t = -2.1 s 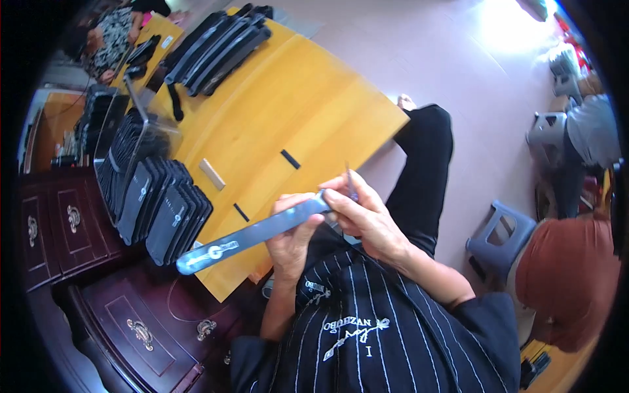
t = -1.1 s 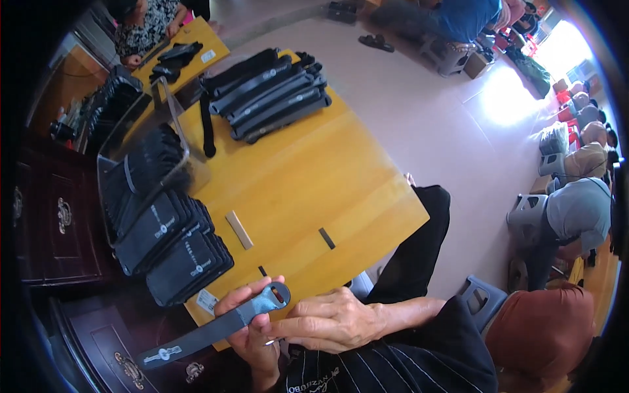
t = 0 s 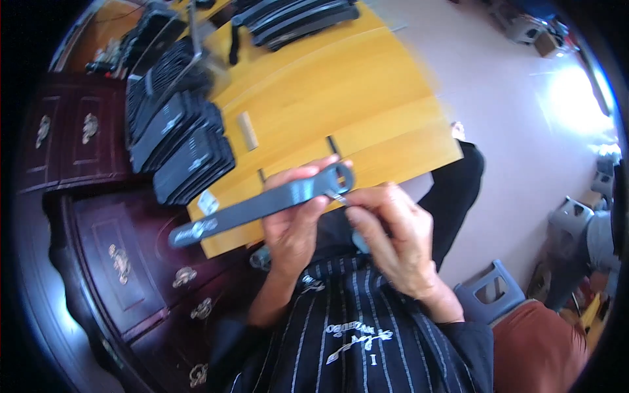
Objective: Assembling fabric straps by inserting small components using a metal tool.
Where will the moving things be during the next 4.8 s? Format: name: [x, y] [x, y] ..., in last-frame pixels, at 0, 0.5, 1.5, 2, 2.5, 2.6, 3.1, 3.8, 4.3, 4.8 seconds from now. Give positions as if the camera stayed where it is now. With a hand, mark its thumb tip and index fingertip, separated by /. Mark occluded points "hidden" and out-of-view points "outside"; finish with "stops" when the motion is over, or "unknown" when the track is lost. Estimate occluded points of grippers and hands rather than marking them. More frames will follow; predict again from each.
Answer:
stack of dark fabric straps: [261, 205] [245, 212] [243, 222] [251, 244] [278, 260] [282, 259] [305, 245] [310, 243] [260, 206] [290, 203]
small pointed metal tool: [344, 200] [489, 127] [311, 210] [320, 212] [312, 201] [308, 203] [324, 187] [327, 190] [329, 192] [345, 194]
left hand: [320, 200]/[308, 167] [293, 202]/[286, 176] [296, 208]/[276, 181] [306, 208]/[282, 188] [302, 203]/[280, 198] [300, 204]/[280, 198] [318, 190]/[299, 180] [321, 193]/[311, 177] [320, 197]/[312, 172] [353, 222]/[347, 208]
right hand: [353, 215]/[353, 201] [481, 150]/[483, 116] [324, 225]/[313, 204] [331, 226]/[327, 206] [323, 212]/[319, 201] [316, 215]/[312, 204] [331, 198]/[328, 188] [339, 182]/[336, 166] [345, 208]/[340, 189] [360, 201]/[360, 190]

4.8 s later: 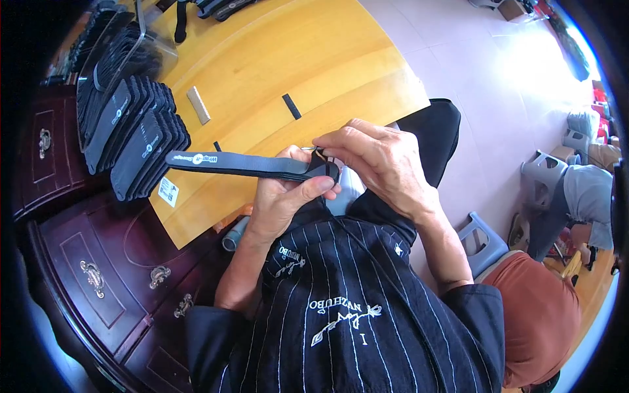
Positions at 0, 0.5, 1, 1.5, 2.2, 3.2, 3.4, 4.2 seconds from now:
stack of dark fabric straps: [254, 167] [252, 148] [258, 140] [252, 158] [227, 166] [217, 180] [226, 190] [237, 225]
small pointed metal tool: [314, 148] [346, 141] [332, 119] outside [267, 22] [303, 170] [309, 173] [303, 166]
dark fabric strap with logo: hidden hidden [267, 142] outside [315, 7] [298, 9] stops
left hand: [327, 179]/[318, 165] [285, 155]/[290, 143] [305, 179]/[307, 180] [285, 217]/[287, 209] [270, 196]/[289, 176] [278, 166]/[259, 140] [293, 171]/[268, 143] [289, 170]/[259, 150]
right hand: [332, 154]/[330, 142] [323, 168]/[323, 140] [306, 133]/[311, 134] outside [270, 25]/[281, 21] [313, 183]/[313, 165] [320, 186]/[318, 166] [315, 177]/[314, 162]

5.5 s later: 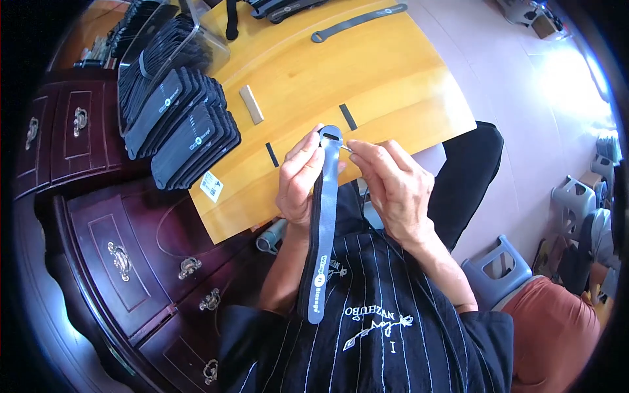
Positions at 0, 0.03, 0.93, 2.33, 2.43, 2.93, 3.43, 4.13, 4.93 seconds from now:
stack of dark fabric straps: [322, 223] [322, 222] [283, 186] [345, 234] [351, 234] [288, 155] [304, 154] [338, 129] [316, 152]
small pointed metal tool: [349, 149] [349, 149] [394, 138] [365, 163] [362, 158] [363, 158] [388, 167] [423, 173] [467, 37]
dark fabric strap with logo: hidden hidden hidden hidden hidden hidden [308, 152] [341, 126] [484, 29]
left hand: [343, 161]/[322, 147] [344, 161]/[325, 150] [352, 193]/[344, 171] [362, 169]/[341, 159] [362, 170]/[346, 160] [338, 166]/[335, 140] [386, 188]/[381, 164] [343, 158]/[363, 178] [312, 199]/[332, 217]
right hand: [358, 161]/[358, 149] [359, 160]/[361, 148] [399, 147]/[399, 137] [372, 172]/[365, 164] [369, 167]/[364, 158] [382, 169]/[375, 154] [403, 174]/[401, 165] [392, 202]/[399, 147] [461, 33]/[468, 36]

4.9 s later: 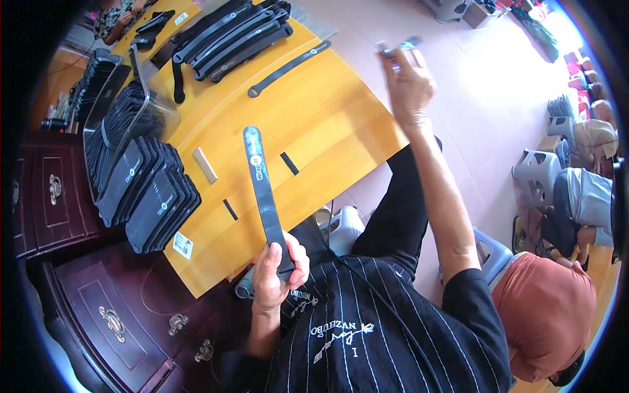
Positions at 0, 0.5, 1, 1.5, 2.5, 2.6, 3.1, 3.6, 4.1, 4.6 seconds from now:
stack of dark fabric straps: [266, 201] [250, 191] [236, 193] [209, 216] [243, 234] [245, 236] [273, 264] [279, 259] [293, 260] [246, 223]
small pointed metal tool: [390, 59] [291, 88] [290, 94] [308, 153] [309, 211] [308, 211] [297, 205] [295, 194] [316, 200] [303, 194]
dark fabric strap with logo: [405, 46] [317, 70] [306, 81] stops
left hand: [270, 243]/[292, 255] [251, 228]/[282, 227] [243, 225]/[278, 215] [249, 219]/[256, 193] [292, 210]/[272, 192] [293, 210]/[272, 192] [287, 208]/[269, 202] [290, 204]/[271, 196] [302, 206]/[285, 202] [296, 208]/[277, 187]
right hand: [384, 57]/[391, 57] [298, 91]/[303, 87] [288, 103]/[296, 89] [315, 161]/[321, 156] [318, 219]/[315, 208] [318, 218]/[313, 207] [306, 216]/[297, 200] [305, 201]/[301, 190] [311, 202]/[312, 174] [320, 205]/[314, 190]

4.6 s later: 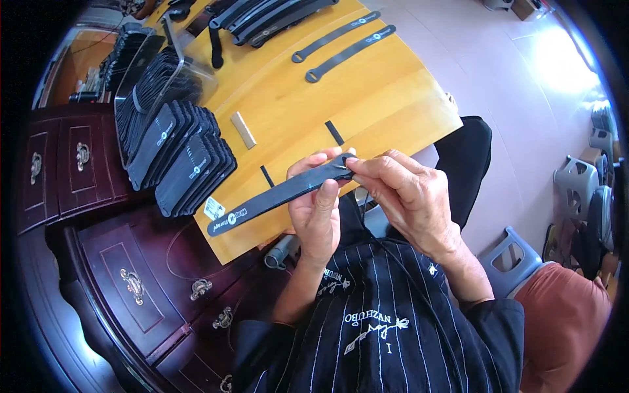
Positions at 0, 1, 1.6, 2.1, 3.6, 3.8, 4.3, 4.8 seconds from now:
stack of dark fabric straps: [281, 194] [316, 160] [367, 195] [293, 148] [259, 180] [265, 185] [270, 189] [294, 239]
small pointed metal tool: [346, 168] [412, 168] [395, 102] [383, 68] [343, 192] [350, 189] [352, 188] [341, 182]
dark fabric strap with logo: hidden [313, 153] [431, 82] [402, 64] [367, 72] stops
left hand: [337, 182]/[318, 158] [324, 177]/[352, 197] [340, 235]/[352, 266] [294, 196]/[331, 194] [300, 178]/[297, 152] [312, 181]/[307, 155] [320, 181]/[311, 158] [328, 186]/[304, 173]
right hand: [364, 181]/[359, 165] [380, 198]/[384, 138] [454, 50]/[452, 54] [392, 79]/[396, 73] [353, 204]/[355, 190] [358, 200]/[360, 188] [362, 197]/[360, 187] [349, 192]/[346, 179]

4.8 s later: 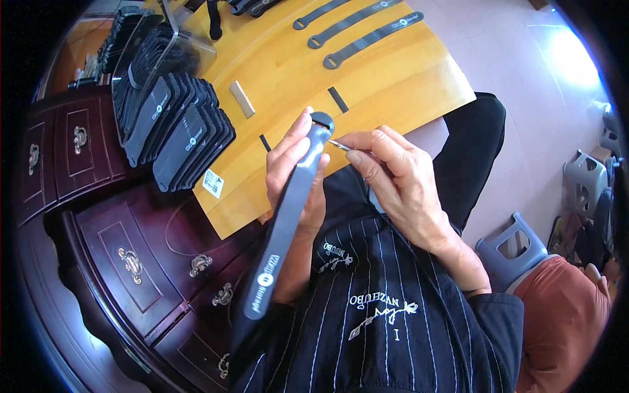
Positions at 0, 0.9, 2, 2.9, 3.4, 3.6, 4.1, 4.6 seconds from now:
stack of dark fabric straps: [290, 209] [321, 200] [270, 156] [295, 122] [345, 117] [374, 157] [293, 136] [274, 145]
small pointed metal tool: [343, 147] [333, 131] [350, 135] [348, 143] [379, 168] [428, 128] [498, 72] [376, 69]
dark fabric strap with logo: hidden hidden hidden [291, 117] [344, 111] [390, 119] [502, 47] [414, 52]
left hand: [328, 152]/[302, 137] [332, 142]/[316, 135] [351, 139]/[330, 119] [338, 166]/[353, 163] [347, 173]/[372, 186] [359, 197]/[370, 219] [292, 183]/[333, 193] [292, 184]/[329, 169]
right hand: [352, 159]/[348, 144] [344, 143]/[335, 138] [373, 153]/[365, 136] [383, 158]/[362, 139] [362, 183]/[360, 168] [408, 88]/[405, 88] [489, 64]/[494, 60] [386, 80]/[386, 66]

